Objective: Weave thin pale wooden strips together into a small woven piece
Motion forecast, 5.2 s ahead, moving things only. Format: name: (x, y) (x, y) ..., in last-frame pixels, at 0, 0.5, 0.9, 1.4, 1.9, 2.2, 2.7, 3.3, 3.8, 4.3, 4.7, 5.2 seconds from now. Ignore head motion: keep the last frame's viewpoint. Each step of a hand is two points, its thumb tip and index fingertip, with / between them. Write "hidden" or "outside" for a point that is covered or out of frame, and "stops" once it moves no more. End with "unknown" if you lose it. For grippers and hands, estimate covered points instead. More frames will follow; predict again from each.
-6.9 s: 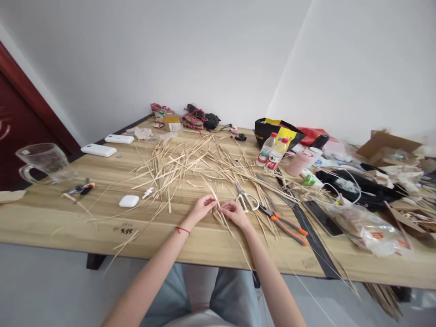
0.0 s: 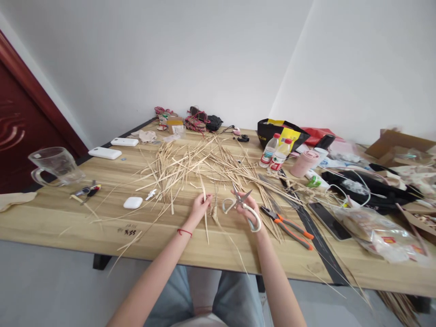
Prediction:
white-handled scissors: (240, 206) (247, 204) (245, 210) (243, 210) (240, 217) (237, 218) (237, 219) (237, 222) (240, 224) (240, 223) (247, 208) (249, 201)
long pale wooden strip: (204, 198) (208, 199) (211, 197) (213, 195) (215, 195) (212, 197) (215, 195) (217, 203) (218, 206) (218, 203) (209, 193) (211, 188)
left hand: (213, 197)/(212, 196) (209, 196)/(214, 193) (214, 197)/(218, 195) (214, 197)/(217, 194) (216, 201)/(218, 192) (216, 200)/(215, 195) (218, 204)/(218, 193) (219, 212)/(225, 201) (219, 214)/(225, 204) (219, 212)/(224, 202) (211, 197)/(213, 191) (210, 197)/(213, 193)
right hand: (239, 208)/(238, 194) (247, 202)/(240, 191) (242, 207)/(237, 197) (240, 207)/(235, 197) (236, 214)/(229, 207) (233, 217)/(226, 209) (232, 217)/(225, 213) (231, 222)/(226, 212) (232, 225)/(226, 216) (232, 225)/(226, 216) (239, 205)/(245, 196) (247, 201)/(249, 192)

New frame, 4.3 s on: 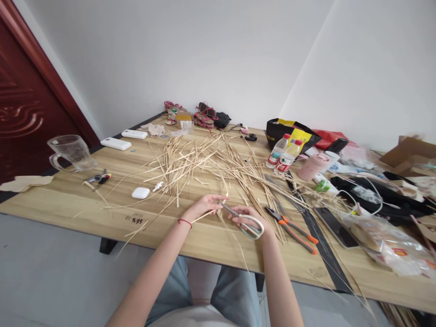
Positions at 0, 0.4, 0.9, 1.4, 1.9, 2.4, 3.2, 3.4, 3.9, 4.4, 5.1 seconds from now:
white-handled scissors: (244, 221) (251, 206) (254, 199) (252, 201) (257, 207) stops
long pale wooden strip: (223, 200) (214, 189) (216, 184) (220, 185) (228, 194) (233, 196) stops
left hand: (223, 208)/(228, 198) (216, 193)/(218, 187) (214, 193)/(218, 189) (218, 195)/(220, 188) (224, 203)/(226, 194) (218, 197)/(221, 193) (219, 201)/(221, 199) (219, 201)/(221, 200) (219, 201)/(221, 201) (222, 203)/(223, 202) (224, 203)/(224, 197)
right hand: (236, 222)/(230, 213) (244, 202)/(249, 194) (251, 200)/(254, 191) (253, 203)/(249, 201) (231, 205)/(229, 200) (231, 205)/(232, 204) (230, 206)/(231, 205) (229, 206)/(231, 205) (230, 206)/(231, 205) (234, 205)/(234, 206) (234, 205)/(234, 207)

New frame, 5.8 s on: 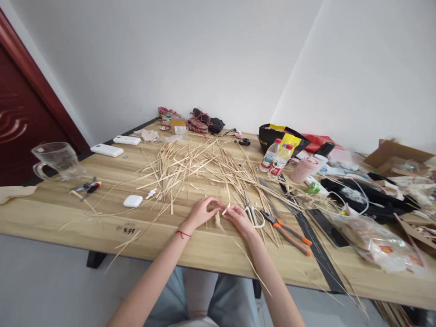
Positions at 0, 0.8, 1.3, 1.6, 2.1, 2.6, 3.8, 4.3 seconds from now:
long pale wooden strip: (229, 202) (229, 202) (228, 202) (232, 201) (232, 199) (262, 189) (232, 199) (219, 200)
small woven piece with long strip tails: (218, 218) (216, 217) (215, 217) (213, 216) (212, 214) (213, 209) stops
left hand: (220, 209)/(220, 203) (220, 210)/(221, 205) (218, 209)/(220, 202) (218, 209)/(220, 202) (217, 203)/(216, 197) (214, 201)/(211, 192) stops
right hand: (229, 210)/(230, 212) (229, 210)/(230, 211) (229, 210)/(230, 212) (232, 207)/(233, 209) (232, 206)/(232, 207) (265, 200)/(266, 198) (226, 204)/(224, 205) (216, 209)/(219, 212)

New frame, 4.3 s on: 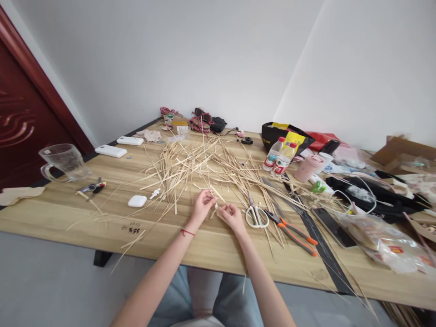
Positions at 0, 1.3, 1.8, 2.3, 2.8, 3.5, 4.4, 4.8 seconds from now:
long pale wooden strip: (222, 200) (222, 206) (222, 206) (223, 206) (226, 216) (230, 218) (275, 193) (236, 211)
right hand: (220, 208)/(223, 211) (219, 210)/(223, 212) (220, 210)/(223, 211) (221, 209)/(224, 212) (223, 206)/(221, 214) (225, 207)/(221, 211) (256, 195)/(260, 196) (221, 201)/(221, 204)

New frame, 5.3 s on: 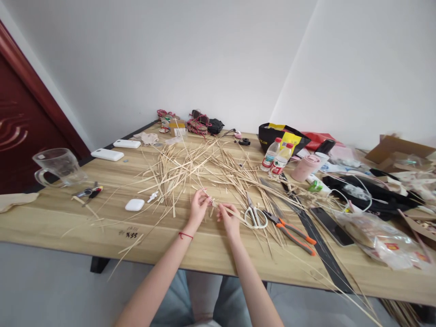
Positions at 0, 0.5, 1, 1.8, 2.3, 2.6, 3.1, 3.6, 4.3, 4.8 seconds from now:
left hand: (210, 197)/(206, 189) (210, 197)/(207, 189) (211, 198)/(206, 189) (212, 198)/(208, 189) (215, 201)/(212, 192) (214, 201)/(211, 192) (215, 200)/(211, 192) (215, 201)/(211, 194) (214, 200)/(209, 196) (217, 201)/(211, 198)

